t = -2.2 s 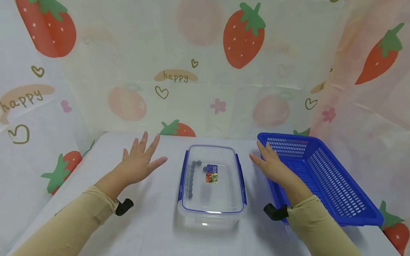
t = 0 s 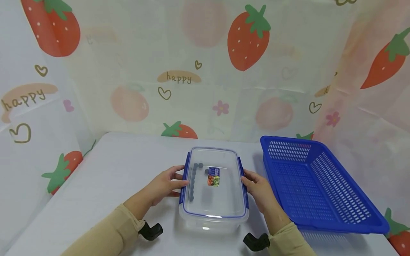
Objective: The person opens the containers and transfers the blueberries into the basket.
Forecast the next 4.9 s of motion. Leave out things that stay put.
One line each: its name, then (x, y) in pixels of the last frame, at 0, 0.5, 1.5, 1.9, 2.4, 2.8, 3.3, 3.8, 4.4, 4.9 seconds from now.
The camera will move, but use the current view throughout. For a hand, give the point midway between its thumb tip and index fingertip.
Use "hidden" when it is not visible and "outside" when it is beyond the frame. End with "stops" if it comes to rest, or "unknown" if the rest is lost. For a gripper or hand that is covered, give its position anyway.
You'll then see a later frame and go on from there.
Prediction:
left hand: (187, 170) (187, 169) (185, 169) (182, 170) (179, 177) (179, 171) (188, 171) stops

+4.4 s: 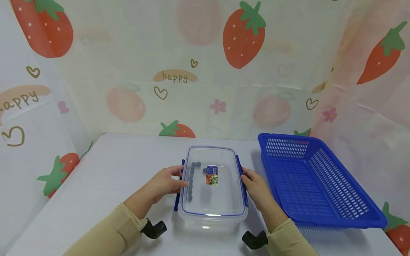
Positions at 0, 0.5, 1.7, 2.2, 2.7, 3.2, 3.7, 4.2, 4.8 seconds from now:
right hand: (236, 169) (238, 170) (239, 168) (232, 167) (231, 171) (231, 172) (231, 172) (232, 176) (233, 175)

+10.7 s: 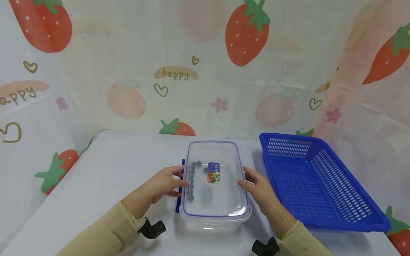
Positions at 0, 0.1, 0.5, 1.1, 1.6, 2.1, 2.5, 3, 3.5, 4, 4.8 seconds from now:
clear plastic lid with blue rim and label: (214, 177) (214, 176) (214, 170) (209, 165) (196, 158) (169, 159) (146, 164) (121, 174) (110, 183) (117, 187) (120, 189)
left hand: (188, 171) (188, 170) (187, 165) (180, 160) (165, 155) (139, 157) (118, 163) (94, 174) (87, 182) (93, 187) (98, 189)
right hand: (235, 170) (236, 169) (236, 164) (234, 159) (224, 153) (200, 153) (179, 157) (156, 165) (147, 175) (151, 179) (151, 182)

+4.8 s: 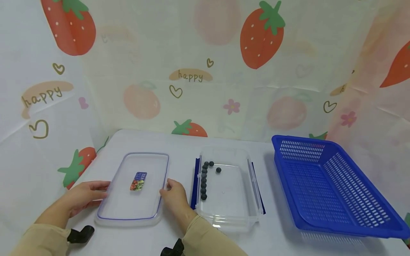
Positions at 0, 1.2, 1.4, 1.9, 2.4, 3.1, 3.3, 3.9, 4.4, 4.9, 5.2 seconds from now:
left hand: (115, 185) (116, 182) (116, 179) (120, 169) (134, 155) (176, 154) (186, 157) (198, 169) (201, 173) stops
right hand: (165, 181) (165, 181) (164, 178) (156, 167) (174, 152) (210, 141) (220, 141) (236, 140) (229, 136) (218, 136) (213, 142)

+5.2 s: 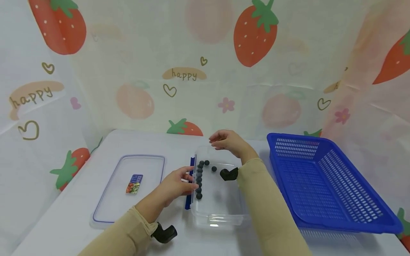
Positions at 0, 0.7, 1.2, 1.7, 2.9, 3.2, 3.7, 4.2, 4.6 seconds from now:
dark blueberry: (214, 169) (214, 169) (214, 169) (214, 169) (211, 172) (210, 171) (209, 155) (223, 143) (250, 135)
right hand: (208, 141) (208, 156) (209, 162) (209, 166) (210, 170) (208, 168) (207, 153) (220, 142) (244, 135)

